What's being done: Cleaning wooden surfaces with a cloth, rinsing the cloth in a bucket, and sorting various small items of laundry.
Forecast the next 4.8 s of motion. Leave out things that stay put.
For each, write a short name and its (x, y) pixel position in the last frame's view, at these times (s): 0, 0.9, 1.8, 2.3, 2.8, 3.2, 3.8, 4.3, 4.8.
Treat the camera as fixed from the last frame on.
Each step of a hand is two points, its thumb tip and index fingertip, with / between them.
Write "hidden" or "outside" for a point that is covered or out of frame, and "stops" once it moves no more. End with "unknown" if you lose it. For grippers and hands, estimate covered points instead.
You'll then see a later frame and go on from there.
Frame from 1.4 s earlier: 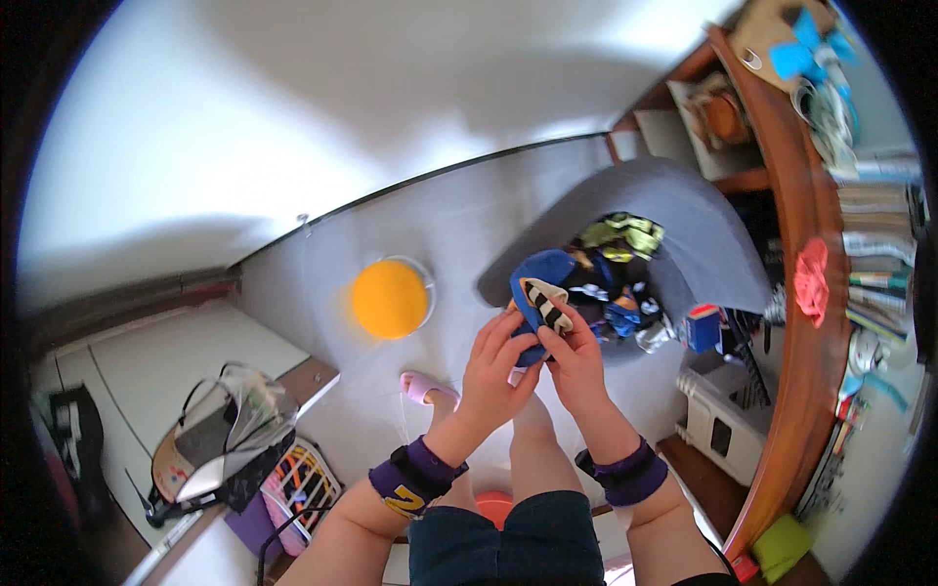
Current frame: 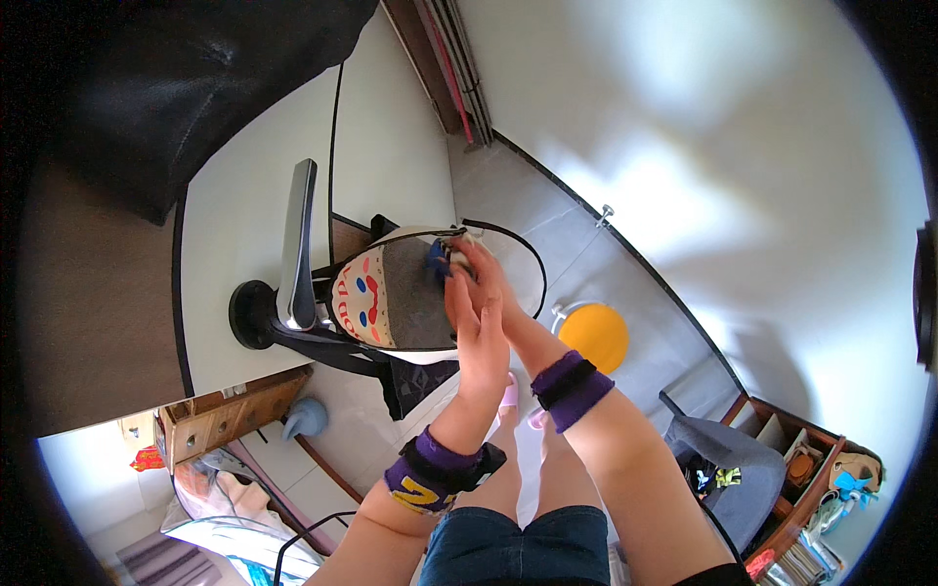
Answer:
blue and cream-striped sock bundle: (444, 259) (470, 284) stops
purple and black-striped sock bundle: hidden (678, 490) (678, 490) (677, 481) (679, 485) (682, 453) (601, 332) (481, 272) (524, 308)
left hand: (490, 294)/(460, 277) (608, 441)/(617, 418) (667, 472)/(676, 460) (664, 471)/(667, 453) (659, 483)/(663, 467) (657, 459)/(665, 436) (572, 357)/(578, 320) (467, 305)/(464, 287) (578, 401)/(588, 389)
right hand: (457, 269)/(458, 248) (620, 423)/(620, 411) (653, 478)/(655, 478) (652, 476)/(656, 474) (653, 490)/(659, 481) (659, 463)/(662, 449) (585, 335)/(582, 314) (480, 307)/(479, 290) (582, 366)/(580, 353)

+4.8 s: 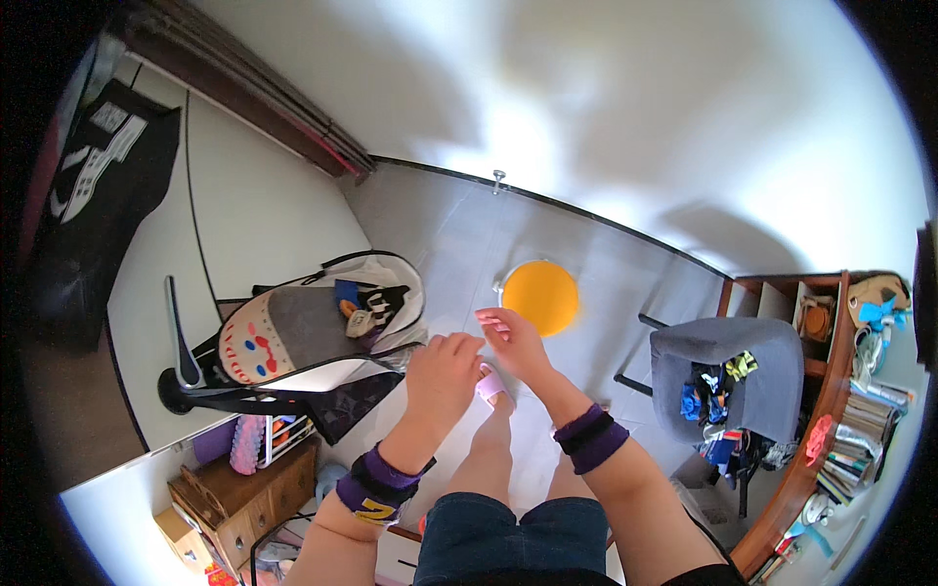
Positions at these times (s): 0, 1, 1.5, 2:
left hand: (481, 365)/(483, 350) (683, 417)/(688, 406) (710, 424)/(719, 416) (704, 401)/(717, 381)
right hand: (489, 330)/(483, 318) (683, 416)/(688, 405) (691, 435)/(702, 429) (689, 418)/(697, 417)

